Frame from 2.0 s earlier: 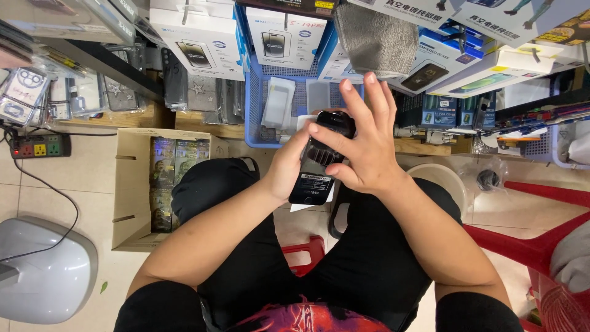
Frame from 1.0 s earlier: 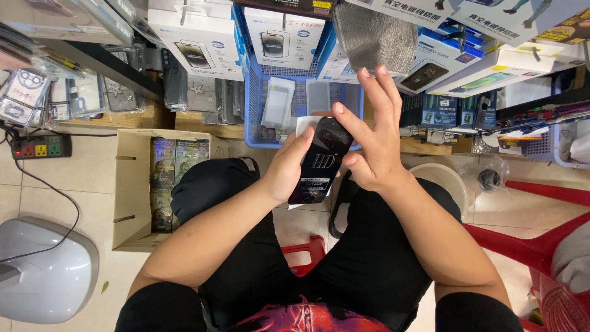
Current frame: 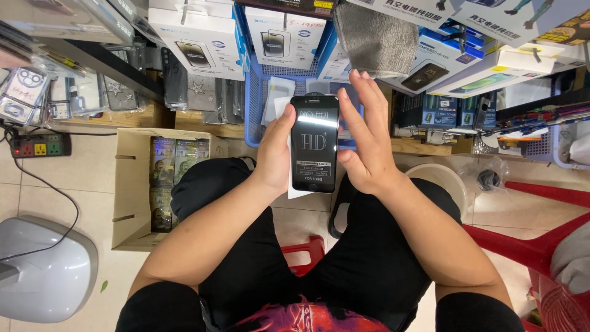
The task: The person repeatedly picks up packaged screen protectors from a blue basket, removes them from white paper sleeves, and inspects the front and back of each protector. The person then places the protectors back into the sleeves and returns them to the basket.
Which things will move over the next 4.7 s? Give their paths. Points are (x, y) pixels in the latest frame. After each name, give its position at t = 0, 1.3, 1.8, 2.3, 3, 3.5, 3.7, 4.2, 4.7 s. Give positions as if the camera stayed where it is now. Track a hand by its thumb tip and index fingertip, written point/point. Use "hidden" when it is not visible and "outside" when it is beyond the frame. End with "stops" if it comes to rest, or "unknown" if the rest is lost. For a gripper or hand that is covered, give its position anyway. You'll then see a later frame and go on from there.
black glass screen protector: (313, 144) (277, 111) (264, 107) (273, 111) (300, 124) (301, 130) (301, 132) (302, 138) (320, 159)
white paper sleeve: (295, 189) (271, 149) (284, 158) (279, 158) (285, 138) (318, 143) (323, 144) (273, 105) (299, 124)
left hand: (293, 102)/(325, 112) (239, 87)/(257, 58) (218, 82)/(248, 55) (227, 84)/(253, 60) (282, 102)/(289, 74) (342, 155)/(346, 111) (346, 163)/(350, 112) (276, 104)/(310, 78) (303, 114)/(339, 116)
right hand: (340, 159)/(338, 91) (307, 211)/(284, 168) (328, 188)/(310, 139) (322, 200)/(301, 150) (325, 212)/(294, 168) (356, 177)/(328, 129) (358, 173)/(339, 111) (301, 209)/(276, 168) (338, 170)/(319, 117)

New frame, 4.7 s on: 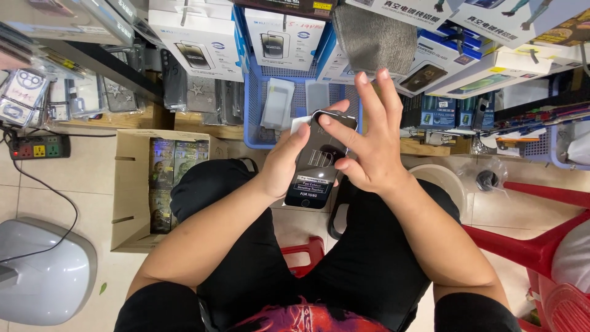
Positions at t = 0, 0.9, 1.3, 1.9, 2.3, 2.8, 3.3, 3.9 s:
black glass screen protector: (320, 160) (299, 133) (311, 151) (320, 169) (323, 167) (314, 153) (315, 146) (335, 129)
white paper sleeve: (299, 124) (268, 102) (285, 201) (312, 131) (315, 131) (295, 120) (289, 121) (311, 133)
left hand: (303, 114)/(339, 117) (272, 100)/(307, 76) (290, 103)/(341, 98) (324, 129)/(356, 143) (315, 130)/(349, 127) (300, 124)/(340, 97) (303, 129)/(327, 89) (353, 159)/(319, 87)
right hand: (337, 170)/(319, 118) (299, 225)/(270, 191) (314, 202)/(288, 160) (341, 177)/(320, 123) (346, 170)/(330, 112) (353, 160)/(342, 99) (351, 153)/(342, 96) (353, 128)/(343, 89)

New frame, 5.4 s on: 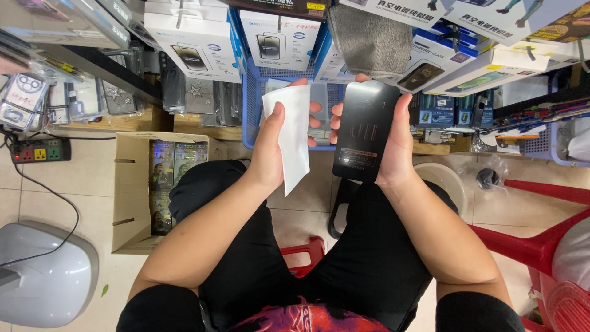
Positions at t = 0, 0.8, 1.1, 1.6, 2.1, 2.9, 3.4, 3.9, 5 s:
black glass screen protector: (365, 132) (363, 133) (365, 133) (364, 134) (363, 136) (364, 138) (327, 116) (294, 117) (301, 123)
white paper sleeve: (292, 135) (289, 134) (290, 134) (293, 136) (300, 136) (301, 137) (315, 136) (286, 186) (290, 190)
left hand: (279, 105)/(303, 83) (274, 102)/(296, 81) (274, 102)/(297, 82) (280, 105)/(301, 83) (294, 118)/(308, 88) (294, 119)/(310, 89) (331, 138)/(328, 97) (269, 93)/(320, 98) (279, 105)/(323, 105)
right hand: (409, 97)/(356, 79) (404, 92)/(350, 81) (405, 95)/(350, 82) (406, 100)/(352, 85) (406, 106)/(351, 89) (410, 109)/(356, 89) (335, 128)/(350, 83) (291, 214)/(269, 174) (307, 211)/(275, 170)

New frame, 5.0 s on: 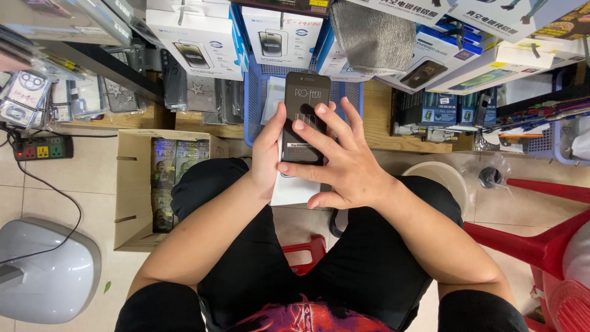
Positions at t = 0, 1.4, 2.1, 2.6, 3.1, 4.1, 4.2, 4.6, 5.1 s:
black glass screen protector: (305, 121) (311, 133) (335, 153) (334, 151) (348, 120) (383, 97) (376, 100) (358, 108) (334, 108)
white paper sleeve: (293, 188) (293, 196) (298, 204) (294, 202) (328, 137) (322, 130) (322, 130) (322, 130) (321, 144)
left hand: (283, 103)/(327, 103) (284, 113)/(333, 106) (318, 138)/(355, 166) (321, 140)/(356, 163) (342, 143)/(348, 108) (313, 132)/(329, 104) (319, 134)/(332, 106) (318, 127)/(326, 122) (329, 127)/(325, 121)
right hand: (310, 209)/(279, 168) (316, 208)/(280, 170) (361, 166)/(338, 113) (376, 142)/(369, 82) (344, 133)/(360, 79) (412, 94)/(420, 63) (396, 98)/(410, 65) (370, 107)/(395, 72) (336, 126)/(344, 97)

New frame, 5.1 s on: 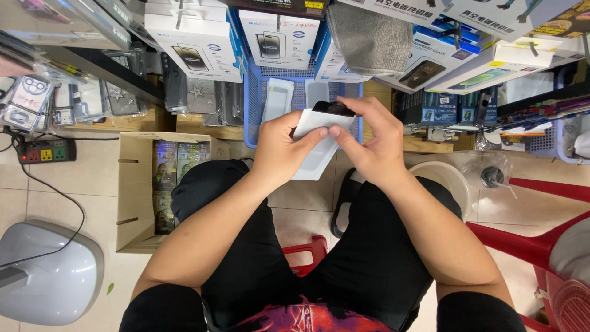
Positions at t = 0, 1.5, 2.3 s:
white paper sleeve: (318, 146) (298, 139) (328, 154)
left hand: (326, 129)/(323, 122) (253, 79)/(275, 87) (331, 133)/(312, 144)
right hand: (332, 127)/(340, 99) (287, 181)/(285, 189) (355, 117)/(346, 138)

